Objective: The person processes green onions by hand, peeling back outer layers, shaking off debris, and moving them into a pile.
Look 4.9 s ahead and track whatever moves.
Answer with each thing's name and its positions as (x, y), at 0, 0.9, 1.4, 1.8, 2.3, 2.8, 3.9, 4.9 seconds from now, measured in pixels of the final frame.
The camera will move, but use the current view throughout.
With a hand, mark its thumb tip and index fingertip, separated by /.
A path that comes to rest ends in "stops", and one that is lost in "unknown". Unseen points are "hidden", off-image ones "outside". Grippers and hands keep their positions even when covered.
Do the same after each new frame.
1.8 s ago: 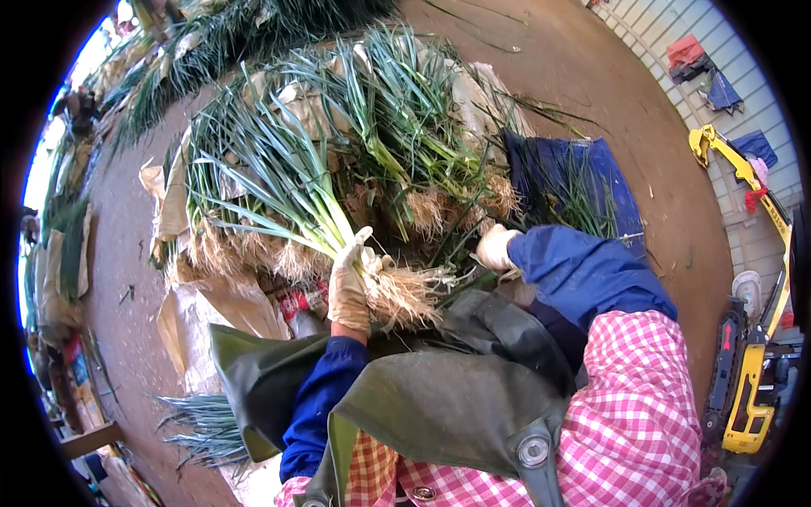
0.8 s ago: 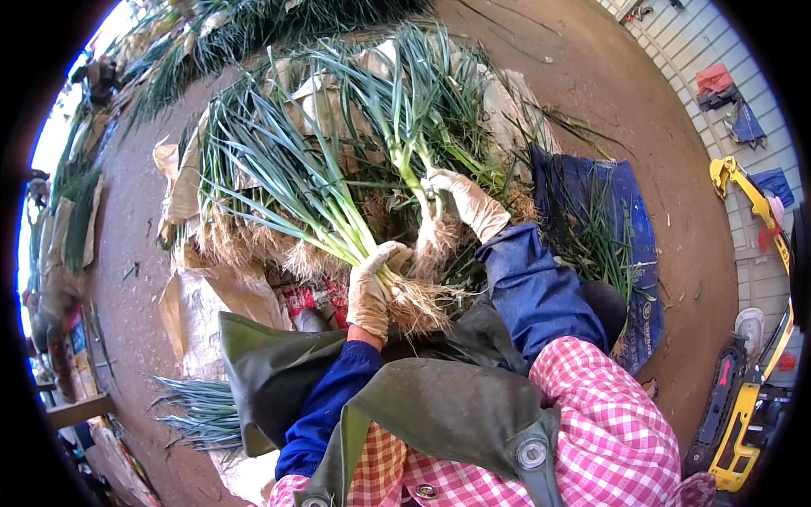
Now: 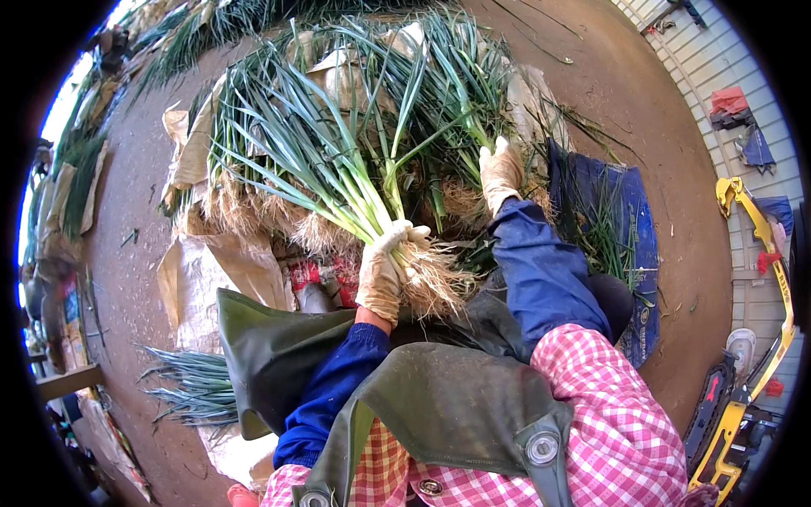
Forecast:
left hand: (400, 228)/(407, 226) (396, 233)/(404, 235) (396, 232)/(404, 219) (410, 234)/(418, 234) (417, 234)/(420, 224) (406, 242)/(410, 234) (391, 234)/(409, 230) (396, 237)/(410, 234)
right hand: (486, 138)/(501, 135) (421, 236)/(410, 244) (411, 245)/(403, 241) (432, 227)/(420, 240) (404, 174)/(407, 178) (393, 197)/(385, 202) (526, 198)/(514, 202) (418, 247)/(427, 235)

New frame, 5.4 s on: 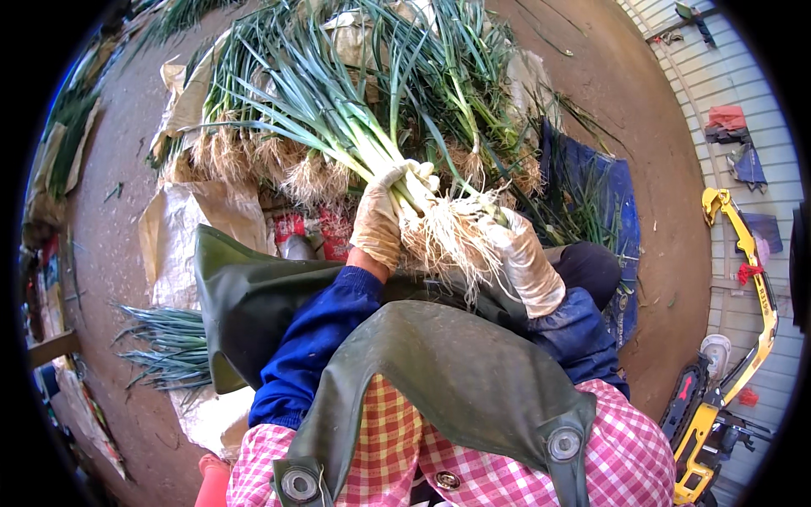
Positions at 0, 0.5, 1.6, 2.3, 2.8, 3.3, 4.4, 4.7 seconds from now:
bunch of green onions: (365, 146) (365, 151) (365, 156) (356, 165) (356, 161) (343, 171) (352, 103) (361, 125)
green onion with roots: hidden hidden hidden hidden hidden hidden (453, 98) (433, 86)
left hand: (400, 166)/(411, 164) (407, 167)/(418, 169) (417, 198)/(419, 187) (406, 213)/(409, 206) (403, 209)/(407, 202) (408, 209)/(413, 201) (385, 120)/(391, 115) (408, 165)/(410, 156)
right hand: (480, 218)/(470, 209) (650, 278)/(658, 268) (407, 122)/(412, 127) outside (357, 23)/(357, 30) (333, 77)/(335, 83) (472, 119)/(480, 122) (438, 108)/(436, 115)

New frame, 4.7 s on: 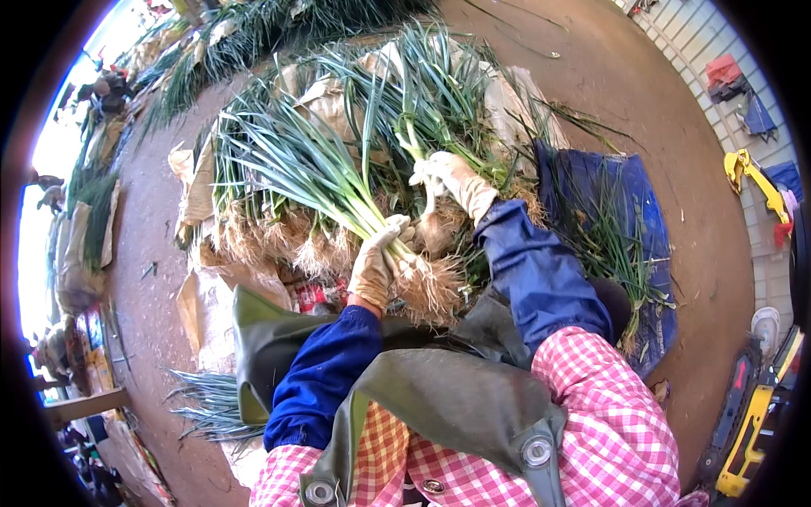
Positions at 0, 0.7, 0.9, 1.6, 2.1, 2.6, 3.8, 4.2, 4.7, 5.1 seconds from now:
bunch of green onions: (348, 200) (360, 205) (365, 203) (373, 213) (357, 222) (369, 219) (355, 218) (358, 217) (365, 212) (365, 211)
green onion with roots: (412, 142) (392, 173) (396, 167) (403, 181) (378, 193) (385, 191) hidden hidden hidden hidden
green onion with roots: hidden hidden hidden hidden hidden hidden (432, 171) (432, 171) (401, 159) (399, 175)
left hand: (398, 231)/(403, 219) (406, 234)/(420, 237) (409, 242)/(417, 246) (406, 247)/(406, 227) (392, 246)/(409, 248) (413, 251)/(419, 242) (403, 245)/(412, 238) (406, 242)/(414, 237) (395, 240)/(408, 236) (396, 246)/(411, 243)
right hand: (422, 164)/(422, 170) (436, 218)/(436, 220) (393, 191)/(403, 186) (609, 260)/(611, 257) (406, 258)/(410, 255) (481, 173)/(489, 169) (578, 132)/(566, 133) (561, 186)/(568, 187) (411, 217)/(413, 222) (422, 198)/(420, 215)

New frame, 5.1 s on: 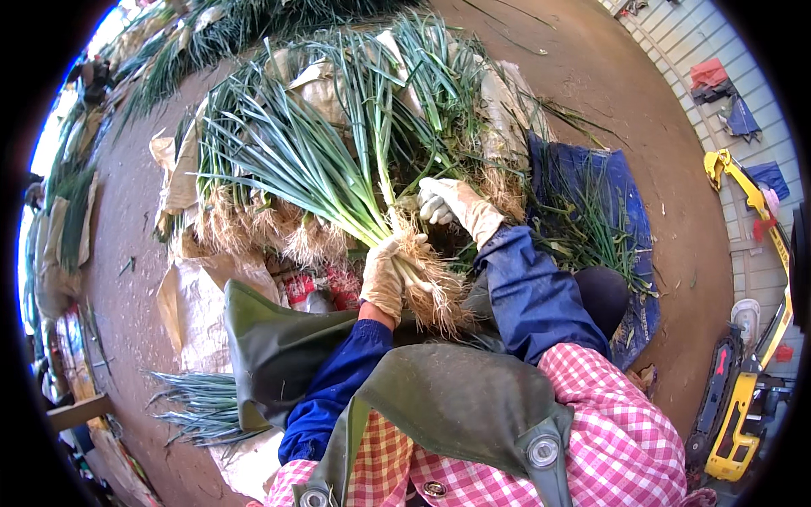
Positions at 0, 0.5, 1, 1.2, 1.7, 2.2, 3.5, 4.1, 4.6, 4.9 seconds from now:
bunch of green onions: (348, 205) (329, 222) (341, 208) (339, 209) (338, 214) (331, 210) (345, 205) (339, 213) (343, 213) (345, 212)
green onion with roots: (383, 167) (364, 181) (380, 169) (376, 168) (375, 175) (369, 178) (366, 179) hidden hidden hidden
green onion with roots: hidden hidden hidden hidden hidden hidden (410, 155) (371, 178) (393, 173) (396, 182)
right hand: (405, 191)/(403, 208) (397, 193)/(395, 203) (618, 210)/(617, 212) (515, 187)/(513, 172) (407, 167)/(395, 180) (557, 200)/(565, 191) (399, 207)/(408, 211) (362, 199)/(367, 206) (389, 199)/(401, 212) (398, 279)/(394, 288)

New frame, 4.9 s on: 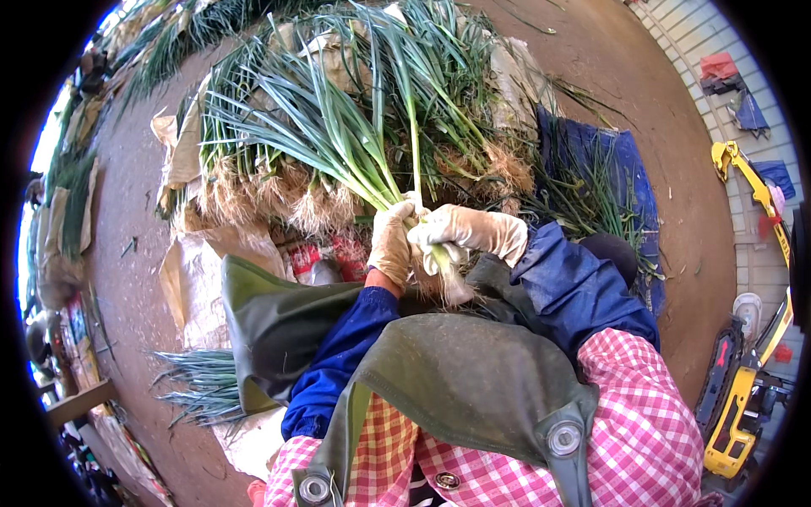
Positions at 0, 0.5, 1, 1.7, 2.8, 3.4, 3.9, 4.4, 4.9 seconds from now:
green onion with roots: (414, 142) (409, 137) (391, 143) (382, 145) (365, 123) (369, 118) hidden hidden hidden
green onion with roots: hidden hidden hidden (449, 121) (452, 113) (465, 84) (407, 125) (415, 140) (429, 146)
right hand: (416, 238)/(411, 248) (426, 176)/(421, 188) (380, 130)/(393, 138) (571, 189)/(581, 196) (478, 146)/(484, 137) (472, 117)/(460, 127) (403, 150)/(400, 164) (423, 210)/(425, 218) (476, 261)/(487, 248)

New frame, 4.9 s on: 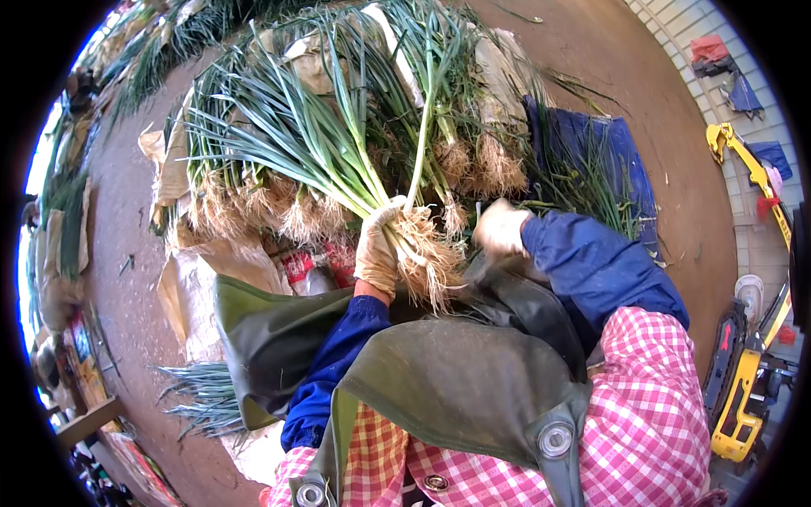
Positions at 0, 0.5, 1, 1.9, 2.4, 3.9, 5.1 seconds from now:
bunch of green onions: (348, 180) (352, 177) (366, 176) (347, 178) (351, 178) (351, 173) (339, 188)
green onion with roots: (422, 146) (403, 143) (375, 152) hidden hidden hidden hidden
green onion with roots: hidden hidden (431, 153) (431, 153) (390, 145) (399, 142) (417, 152)
left hand: (395, 206)/(403, 196) (399, 204)/(406, 202) (406, 207)/(407, 201) (388, 201)/(391, 198) (388, 206)/(388, 198) (392, 202)/(398, 196) (379, 218)/(382, 212)
right hand: (474, 262)/(485, 248) (408, 203)/(418, 201) (433, 242)/(439, 237) (484, 259)/(493, 249) (385, 188)/(389, 191) (488, 123)/(476, 135) (413, 242)/(415, 247)

